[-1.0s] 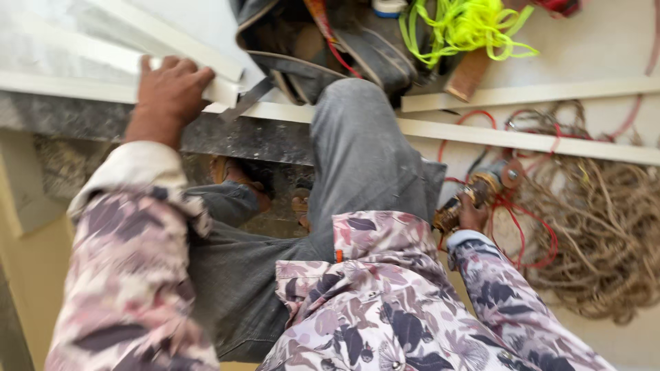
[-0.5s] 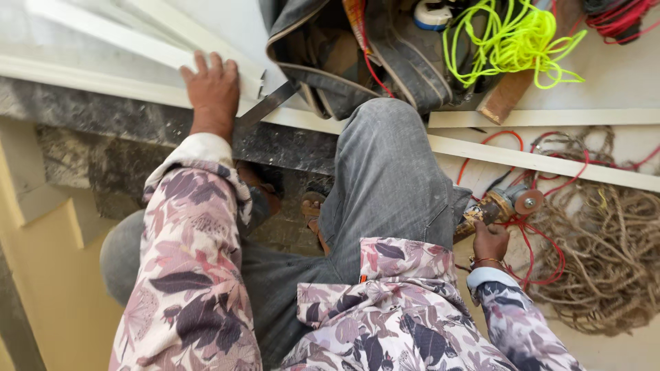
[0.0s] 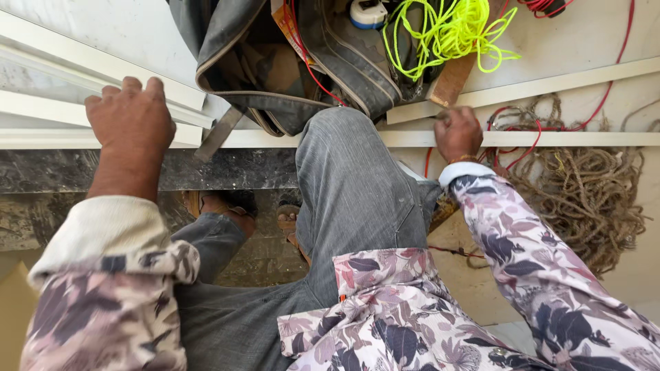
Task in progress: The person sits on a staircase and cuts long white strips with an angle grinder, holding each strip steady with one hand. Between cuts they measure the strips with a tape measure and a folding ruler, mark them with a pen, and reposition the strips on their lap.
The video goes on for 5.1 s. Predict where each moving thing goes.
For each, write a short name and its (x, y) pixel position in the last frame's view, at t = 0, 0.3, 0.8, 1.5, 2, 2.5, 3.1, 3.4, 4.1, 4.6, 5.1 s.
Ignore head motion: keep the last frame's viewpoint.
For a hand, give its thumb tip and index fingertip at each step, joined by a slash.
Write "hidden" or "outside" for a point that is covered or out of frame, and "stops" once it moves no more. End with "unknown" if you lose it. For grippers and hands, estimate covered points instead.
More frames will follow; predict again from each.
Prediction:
long white strip: (552, 86) (542, 85) (600, 111) (458, 159) (440, 173) (465, 201) (464, 205) (481, 200) (446, 165) (280, 264) (283, 216)
blue and white tape measure: (368, 13) (368, 13) (368, 13) (369, 4) outside (338, 181) (304, 193) (356, 169) (491, 136) (438, 149) (428, 151)
left hand: (163, 110)/(155, 89) (271, 182)/(268, 125) (342, 239)/(338, 179) (303, 219)/(293, 183) (292, 217)/(292, 174) (279, 215)/(285, 170) (285, 211)/(284, 168) (309, 207)/(297, 173) (248, 233)/(242, 206) (113, 360)/(47, 330) (406, 210)/(402, 164)
right hand: (434, 109)/(436, 105) (406, 115)/(406, 87) (455, 159)/(456, 131) outside (356, 4)/outside (355, 182)/(359, 153) (314, 196)/(328, 166) (364, 174)/(352, 145) (473, 140)/(479, 127) (419, 155)/(424, 141) (412, 153)/(417, 141)

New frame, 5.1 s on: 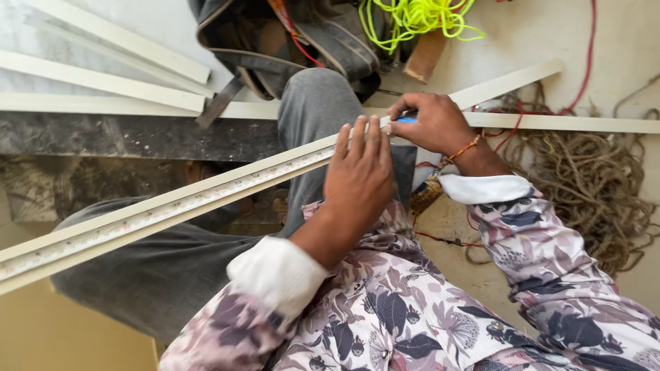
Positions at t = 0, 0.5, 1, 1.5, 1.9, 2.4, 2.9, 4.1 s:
long white strip: (263, 173) (269, 164) (275, 161) (271, 163) (267, 165) (266, 163) (271, 163) (284, 163)
blue and white tape measure: (406, 124) (409, 110) (410, 106) (423, 104) (427, 102) (422, 104) (434, 98) (430, 101)
thin grey pen: (391, 93) (391, 93) (391, 93) (404, 87) (467, 136) (495, 139) (402, 78) (396, 83)
left hand: (382, 174)/(375, 125) (394, 174)/(383, 116) (399, 168)/(384, 112) (412, 165)/(395, 108) (414, 163)/(399, 109) (410, 165)/(395, 110) (411, 166)/(396, 119) (408, 164)/(395, 125)
right hand: (391, 125)/(397, 116) (459, 103)/(450, 98) (406, 90)/(415, 88) (417, 92)/(422, 85) (469, 151)/(462, 145) (507, 147)/(494, 144) (381, 98)/(373, 103) (369, 116)/(367, 113)

